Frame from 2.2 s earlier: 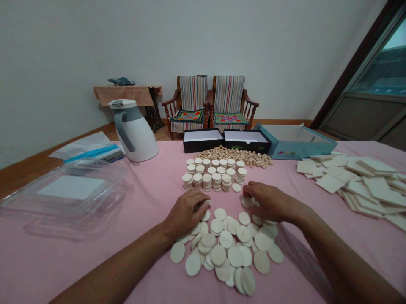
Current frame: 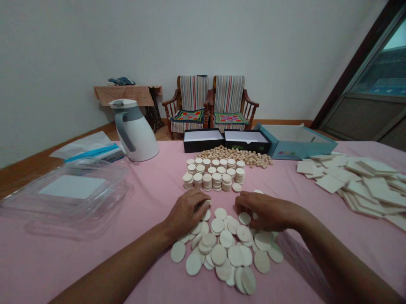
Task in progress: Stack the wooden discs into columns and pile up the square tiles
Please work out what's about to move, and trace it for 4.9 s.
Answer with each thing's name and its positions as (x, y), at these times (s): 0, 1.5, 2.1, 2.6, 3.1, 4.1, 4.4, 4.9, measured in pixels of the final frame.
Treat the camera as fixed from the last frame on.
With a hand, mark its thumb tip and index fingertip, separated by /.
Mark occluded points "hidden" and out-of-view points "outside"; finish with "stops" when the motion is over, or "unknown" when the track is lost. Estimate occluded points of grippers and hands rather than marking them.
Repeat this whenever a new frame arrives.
round wooden disc: (245, 218) (234, 186) (236, 186) hidden hidden hidden hidden hidden
round wooden disc: (258, 217) (258, 217) (241, 216) (236, 183) stops
right hand: (256, 223)/(243, 216) (244, 198)/(238, 197) (251, 224)/(239, 213) (237, 187)/(236, 183) (240, 197)/(238, 204) (251, 189)/(249, 192) (268, 206)/(260, 200) (254, 194)/(250, 197)

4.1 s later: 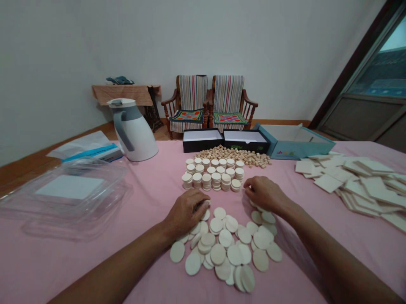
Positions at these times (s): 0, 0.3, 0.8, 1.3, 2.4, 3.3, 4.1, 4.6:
round wooden disc: hidden (255, 197) (248, 194) (242, 200) (237, 181) (237, 182) hidden hidden
round wooden disc: hidden hidden (248, 206) (248, 206) (248, 206) (243, 209) (236, 181) (236, 181)
right hand: (250, 188)/(248, 192) (267, 205)/(258, 199) (253, 194)/(249, 197) (245, 199)/(238, 202) (239, 186)/(239, 182) (252, 217)/(239, 209) (240, 183)/(238, 178) (265, 203)/(262, 200)

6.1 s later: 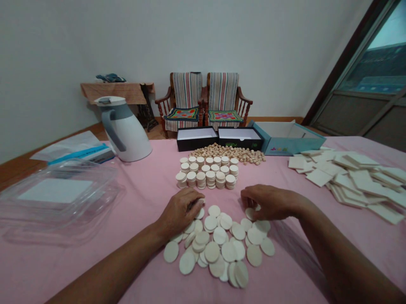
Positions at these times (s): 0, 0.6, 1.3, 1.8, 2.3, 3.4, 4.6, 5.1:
round wooden disc: (251, 214) (242, 204) (232, 179) stops
left hand: (203, 202)/(206, 201) (203, 202)/(206, 200) (203, 201)/(206, 201) (203, 202)/(206, 201) (203, 201)/(207, 200) (202, 201)/(207, 200) (201, 201)/(206, 197) (177, 177)/(180, 183)
right hand: (257, 216)/(250, 211) (248, 200)/(241, 200) (238, 185)/(235, 180) (236, 178)/(232, 174) (234, 187)/(228, 190) (248, 179)/(243, 183) (244, 180)/(242, 180) (206, 213)/(204, 210)

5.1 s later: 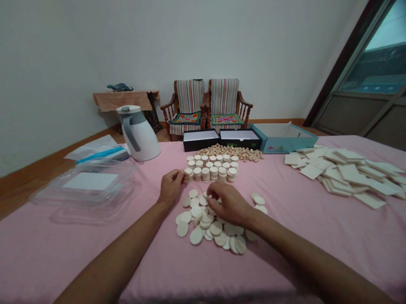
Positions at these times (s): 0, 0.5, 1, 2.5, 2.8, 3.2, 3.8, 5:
round wooden disc: hidden hidden (203, 204) (203, 204) (203, 205) (189, 187) stops
left hand: (185, 171)/(187, 176) (185, 171)/(186, 177) (185, 172)/(186, 177) (202, 193)/(200, 194) (201, 213)/(206, 205) (192, 190)/(189, 186) (195, 193)/(192, 188) (216, 208)/(217, 192)
right hand: (210, 198)/(209, 197) (196, 225)/(194, 217) (227, 207)/(225, 208) (225, 201)/(219, 201) (228, 194)/(222, 192) (230, 193)/(226, 193) (222, 198)/(218, 194) (220, 196)/(221, 196)

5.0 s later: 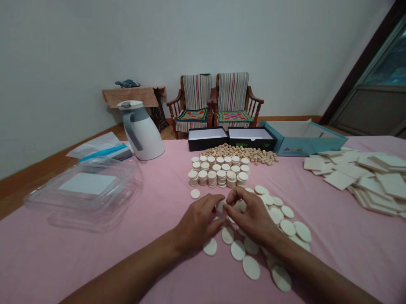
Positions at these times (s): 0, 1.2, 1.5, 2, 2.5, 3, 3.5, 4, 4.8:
round wooden disc: (221, 206) (193, 192) (193, 192) (193, 192) (193, 192) (193, 192) hidden hidden hidden
round wooden disc: (222, 220) (222, 220) (222, 220) (222, 220) (218, 211) (219, 209) (193, 190) stops
round wooden disc: (196, 227) (196, 227) (196, 227) (196, 227) (196, 227) (196, 227) (196, 227) (195, 229) (196, 200)
left hand: (224, 220)/(226, 201) (194, 196)/(195, 191) (199, 198)/(197, 197) (185, 188)/(189, 186) (185, 190)/(189, 189) (185, 190)/(190, 190) (185, 189)/(189, 188) (185, 190)/(189, 188) (184, 188)/(186, 185)
right hand: (229, 207)/(230, 207) (235, 204)/(233, 207) (232, 210)/(228, 210) (225, 227)/(222, 221) (224, 215)/(218, 207) (222, 215)/(221, 209) (194, 196)/(195, 189) (200, 230)/(194, 220) (198, 208)/(196, 200)

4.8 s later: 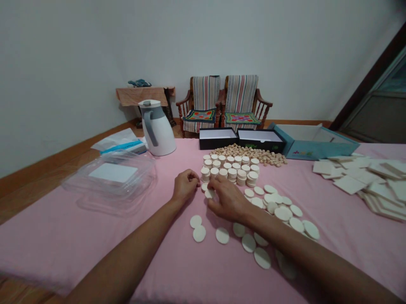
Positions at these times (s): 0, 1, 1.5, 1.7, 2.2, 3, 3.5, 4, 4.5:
round wooden disc: (209, 193) (205, 185) (205, 185) hidden hidden hidden hidden hidden hidden
round wooden disc: (196, 221) (196, 222) (208, 197) (207, 186) (207, 184) (206, 184) hidden hidden hidden
round wooden disc: (199, 233) (199, 233) (199, 233) (199, 233) (199, 233) (198, 233) (207, 185) stops
round wooden disc: (222, 236) (222, 236) (222, 236) (222, 236) (222, 236) (222, 236) (222, 236) (222, 236) (217, 216)
left hand: (197, 182)/(199, 180) (192, 174)/(191, 170) (197, 178)/(196, 172) (197, 177)/(196, 173) (197, 178)/(197, 173) (196, 178)/(197, 173) (191, 174)/(187, 167) (192, 175)/(190, 168) (192, 175)/(191, 168)
right hand: (211, 200)/(209, 193) (204, 223)/(189, 226) (211, 203)/(207, 196) (208, 188)/(209, 183) (206, 187)/(208, 181) (198, 242)/(197, 231) (208, 189)/(207, 182) (221, 218)/(212, 213) (224, 222)/(216, 217)

